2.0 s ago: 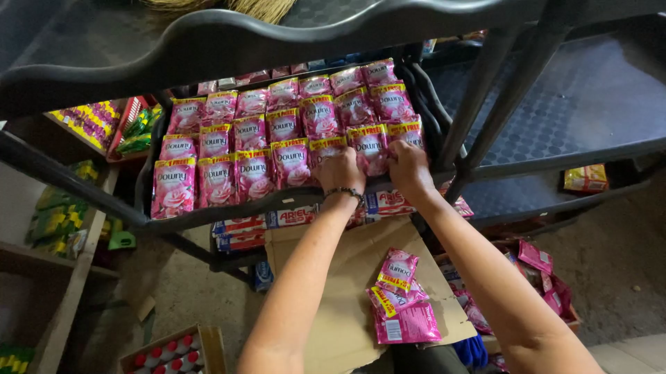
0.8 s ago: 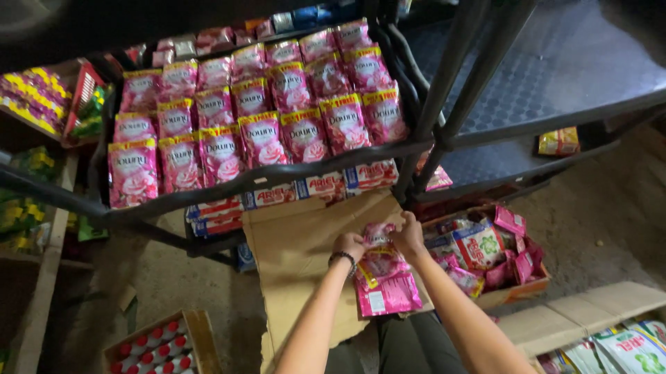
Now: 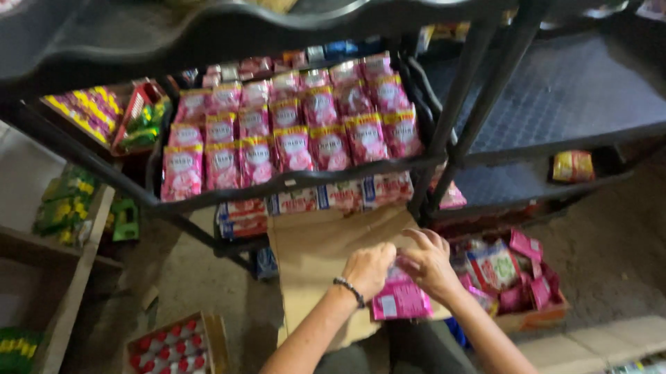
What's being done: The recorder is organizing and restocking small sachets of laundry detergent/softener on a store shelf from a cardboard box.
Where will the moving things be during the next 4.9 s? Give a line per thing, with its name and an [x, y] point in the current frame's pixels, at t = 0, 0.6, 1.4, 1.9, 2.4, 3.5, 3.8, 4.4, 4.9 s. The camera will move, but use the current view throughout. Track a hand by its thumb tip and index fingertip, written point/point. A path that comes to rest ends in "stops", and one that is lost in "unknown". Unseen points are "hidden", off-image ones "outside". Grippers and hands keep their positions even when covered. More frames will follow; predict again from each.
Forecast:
pink Downy sachet pack: [396, 270] [397, 244] [388, 248] [391, 251] [378, 252] [358, 245] [348, 243] [334, 151] [329, 133]
left hand: [387, 256]/[389, 259] [369, 261]/[373, 257] [365, 273]/[372, 271] [363, 274]/[370, 277] [361, 257]/[361, 253] [340, 246]/[344, 249] [331, 247]/[338, 250] [320, 155]/[320, 161] [318, 136]/[313, 137]
right hand: [396, 265]/[396, 256] [411, 247]/[408, 240] [403, 254]/[402, 240] [392, 256]/[388, 243] [391, 252]/[376, 242] [368, 272]/[369, 260] [369, 274]/[370, 255] [363, 173]/[359, 165] [352, 143]/[356, 130]

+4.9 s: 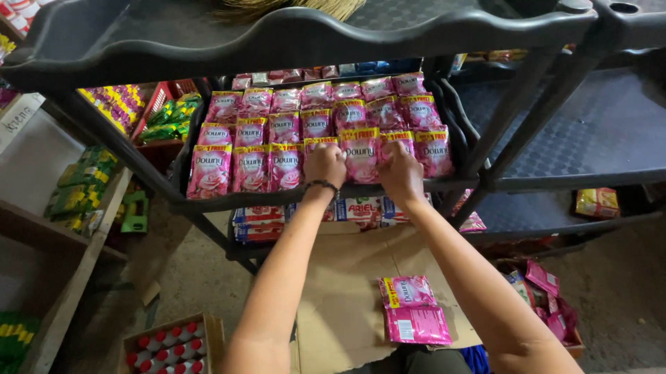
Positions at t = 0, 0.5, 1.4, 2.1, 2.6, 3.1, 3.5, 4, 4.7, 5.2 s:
pink Downy sachet pack: [359, 155] [360, 160] [363, 159] [364, 161] [365, 168] stops
pink Downy sachet pack: [406, 291] [406, 291] [406, 291] [406, 291] [406, 291] [407, 290] [401, 295] [410, 297] [412, 324] [418, 336]
left hand: [344, 155]/[339, 156] [345, 158]/[336, 158] [358, 157]/[350, 133] [349, 166]/[358, 150] [363, 171]/[358, 156] [375, 306]/[368, 293] [383, 296]/[372, 292] [387, 301]/[382, 300] [389, 291]/[390, 289] [400, 303]/[396, 306]
right hand: [381, 167]/[385, 153] [374, 173]/[374, 173] [370, 172]/[372, 157] [368, 173]/[374, 155] [399, 197]/[402, 181] [432, 290]/[434, 282] [418, 299]/[426, 276] [432, 293]/[442, 269] [419, 342]/[414, 328] [423, 309]/[421, 315]

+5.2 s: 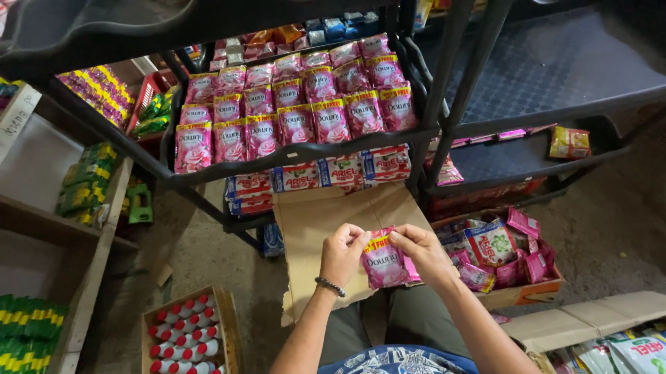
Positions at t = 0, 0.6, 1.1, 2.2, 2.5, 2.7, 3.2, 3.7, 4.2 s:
pink Downy sachet pack: [382, 259] [385, 246] [373, 255] [372, 257] [374, 254] stops
left hand: [368, 235]/[365, 239] [367, 230]/[373, 229] [365, 231]/[367, 227] [353, 222]/[367, 225] [357, 223]/[374, 227] [361, 226]/[375, 222] [350, 219]/[362, 219] [352, 223]/[358, 227] [361, 241]/[369, 251]
right hand: [386, 236]/[384, 242] [399, 217]/[391, 223] [379, 228]/[378, 226] [389, 218]/[375, 221] [370, 237]/[378, 225] [376, 226]/[379, 226] [388, 220]/[388, 219] [393, 217]/[391, 220] [392, 212]/[389, 213]

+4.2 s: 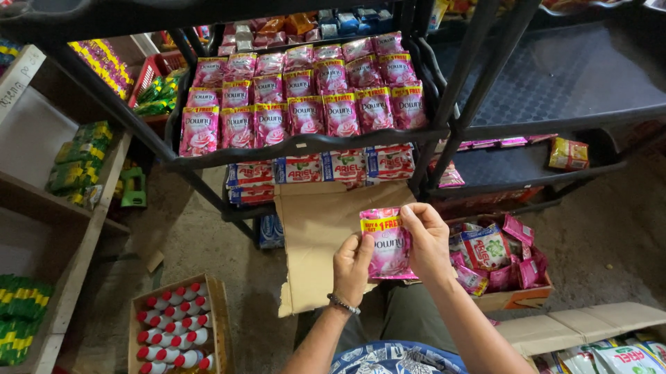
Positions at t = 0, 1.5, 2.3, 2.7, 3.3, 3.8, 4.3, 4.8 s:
pink Downy sachet pack: [385, 243] [389, 219] [365, 224] [332, 165] [306, 93] [307, 105] [314, 111] [306, 113]
left hand: [371, 235]/[378, 246] [369, 244]/[375, 247] [354, 236]/[357, 233] [324, 174]/[320, 173] [298, 97]/[295, 97] [298, 117]/[292, 114] [312, 112]/[313, 97] [312, 100]/[305, 86]
right hand: [403, 208]/[400, 209] [413, 205]/[407, 205] [389, 210]/[381, 209] [355, 169]/[351, 162] [323, 102]/[326, 98] [322, 121]/[323, 118] [322, 112]/[313, 97] [318, 114]/[316, 100]

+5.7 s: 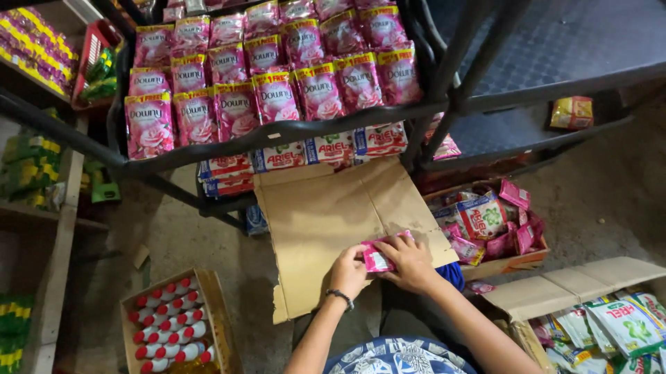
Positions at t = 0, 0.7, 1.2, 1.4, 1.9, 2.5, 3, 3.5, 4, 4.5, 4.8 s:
pink Downy sachet pack: [385, 255] [406, 218] [384, 225] [375, 247] [379, 273] [357, 262] [358, 260] [364, 265] [362, 260] [371, 242] [349, 232]
left hand: [362, 267]/[365, 248] [373, 254]/[372, 248] [356, 243]/[362, 244] [331, 238]/[339, 237] [370, 255]/[370, 255] [287, 212]/[295, 229] [340, 238]/[340, 232] [352, 238]/[355, 239] [318, 227]/[341, 235] [348, 248]/[355, 254] [328, 242]/[338, 246]
right hand: [381, 276]/[375, 243] [415, 209]/[410, 200] [404, 224]/[398, 216] [404, 262]/[387, 238] [385, 288]/[391, 289] [358, 252]/[356, 257] [353, 245]/[356, 229] [369, 230]/[364, 230] [383, 222]/[373, 227] [399, 204]/[391, 208] [376, 230]/[366, 223]

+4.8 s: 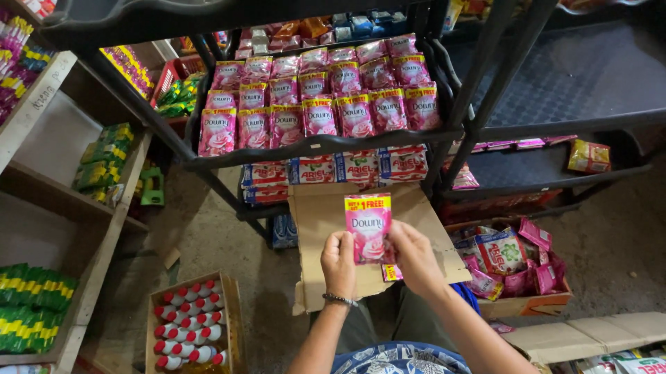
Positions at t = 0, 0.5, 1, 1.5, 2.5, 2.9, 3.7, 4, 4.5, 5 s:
pink Downy sachet pack: [368, 228] [363, 229] [347, 226] [352, 224] [336, 212] [314, 173] [293, 119] [291, 119] [289, 119] [284, 115]
left hand: [350, 234]/[358, 239] [343, 234]/[350, 239] [327, 226]/[341, 218] [331, 224]/[348, 220] [324, 217]/[330, 221] [302, 181]/[300, 185] [278, 125]/[279, 126] [277, 125]/[282, 129] [281, 121]/[275, 120] [301, 163]/[301, 162]
right hand: [391, 227]/[384, 222] [384, 232]/[376, 226] [364, 256]/[372, 231] [371, 246]/[369, 243] [353, 212]/[351, 212] [328, 176]/[331, 175] [313, 117]/[315, 115] [304, 117]/[305, 111] [293, 122]/[290, 114] [315, 137]/[316, 131]

